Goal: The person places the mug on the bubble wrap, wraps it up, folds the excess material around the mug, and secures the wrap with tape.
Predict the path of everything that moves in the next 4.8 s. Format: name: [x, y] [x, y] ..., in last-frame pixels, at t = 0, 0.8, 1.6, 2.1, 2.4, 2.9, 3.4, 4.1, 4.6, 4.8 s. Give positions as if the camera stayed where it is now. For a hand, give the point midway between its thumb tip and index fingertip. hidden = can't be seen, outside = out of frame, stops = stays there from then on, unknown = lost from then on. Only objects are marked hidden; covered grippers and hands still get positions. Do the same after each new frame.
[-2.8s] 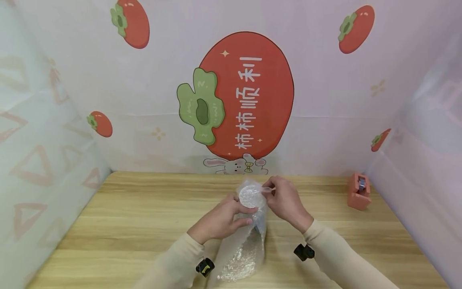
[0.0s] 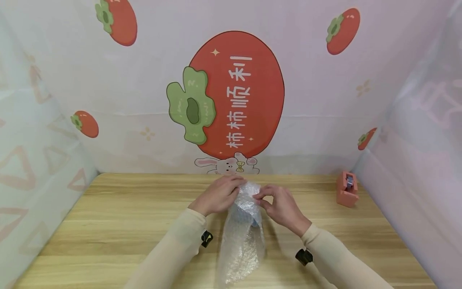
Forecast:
blue mug in bubble wrap: [243, 225] [246, 224] [238, 215] [239, 215] [239, 215] [241, 216] [246, 215] [251, 215] stops
left hand: [240, 186] [231, 190] [218, 203] [230, 191] [231, 193] [233, 191] [236, 194] [244, 203] stops
right hand: [252, 202] [241, 210] [243, 205] [242, 204] [243, 203] [246, 202] [253, 197] [259, 200] [263, 202] [265, 207]

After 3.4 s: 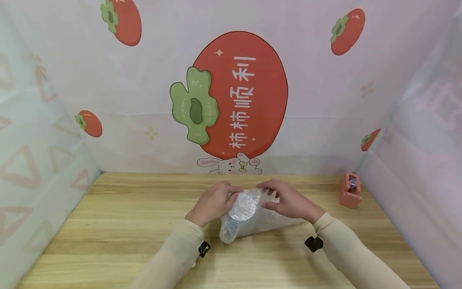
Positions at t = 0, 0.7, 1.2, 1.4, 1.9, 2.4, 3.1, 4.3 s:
left hand: [238, 195] [246, 203] stops
right hand: [256, 198] [261, 201] [265, 203] [267, 208] [267, 207] [261, 203] [263, 211] [268, 216]

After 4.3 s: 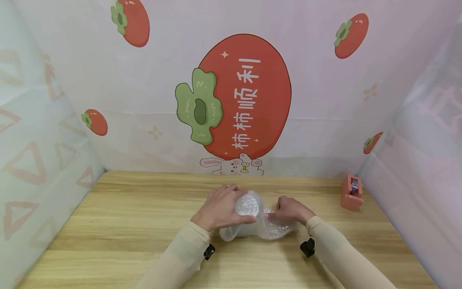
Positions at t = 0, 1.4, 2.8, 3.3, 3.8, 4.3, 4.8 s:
left hand: [249, 206] [252, 206] [245, 204] [245, 195] [250, 194] stops
right hand: [270, 217] [270, 196] [256, 187] [253, 191] [253, 192] [259, 198] [263, 214]

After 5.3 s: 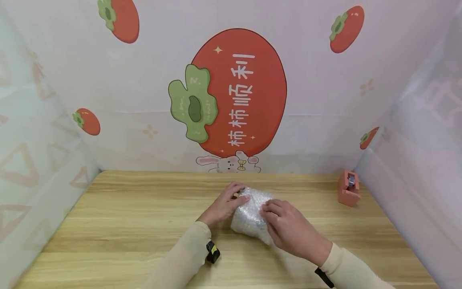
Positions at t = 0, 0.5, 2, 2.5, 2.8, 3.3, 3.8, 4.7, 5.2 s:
blue mug in bubble wrap: [250, 213] [253, 213] [253, 208] [249, 202] stops
left hand: [246, 194] [244, 196] [241, 196] [237, 191] stops
right hand: [260, 219] [259, 217] [263, 205] [259, 198] [260, 196] [271, 193] [320, 189] [349, 194] [350, 191]

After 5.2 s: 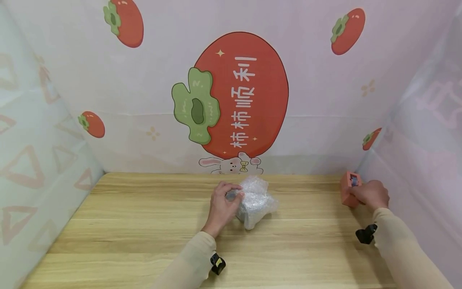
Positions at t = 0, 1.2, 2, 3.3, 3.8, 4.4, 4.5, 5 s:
right hand: [353, 192] [354, 194] [350, 192] [351, 201] [350, 196] [349, 195] [349, 195] [348, 203]

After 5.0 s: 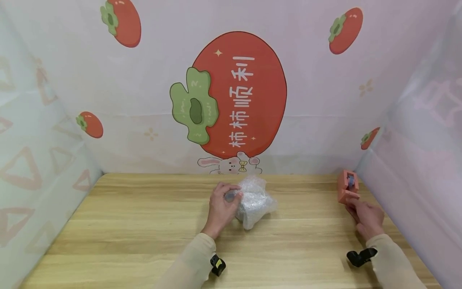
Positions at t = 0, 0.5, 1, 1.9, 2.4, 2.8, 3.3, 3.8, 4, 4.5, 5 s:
piece of clear tape: [348, 201] [325, 210] [315, 210] [300, 207] [297, 207] [298, 204] [286, 202] [266, 195] [261, 191] [252, 188] [251, 190]
right hand: [346, 202] [328, 214] [318, 216] [307, 215] [303, 219] [299, 210] [290, 204] [269, 197] [263, 193] [255, 191] [254, 193]

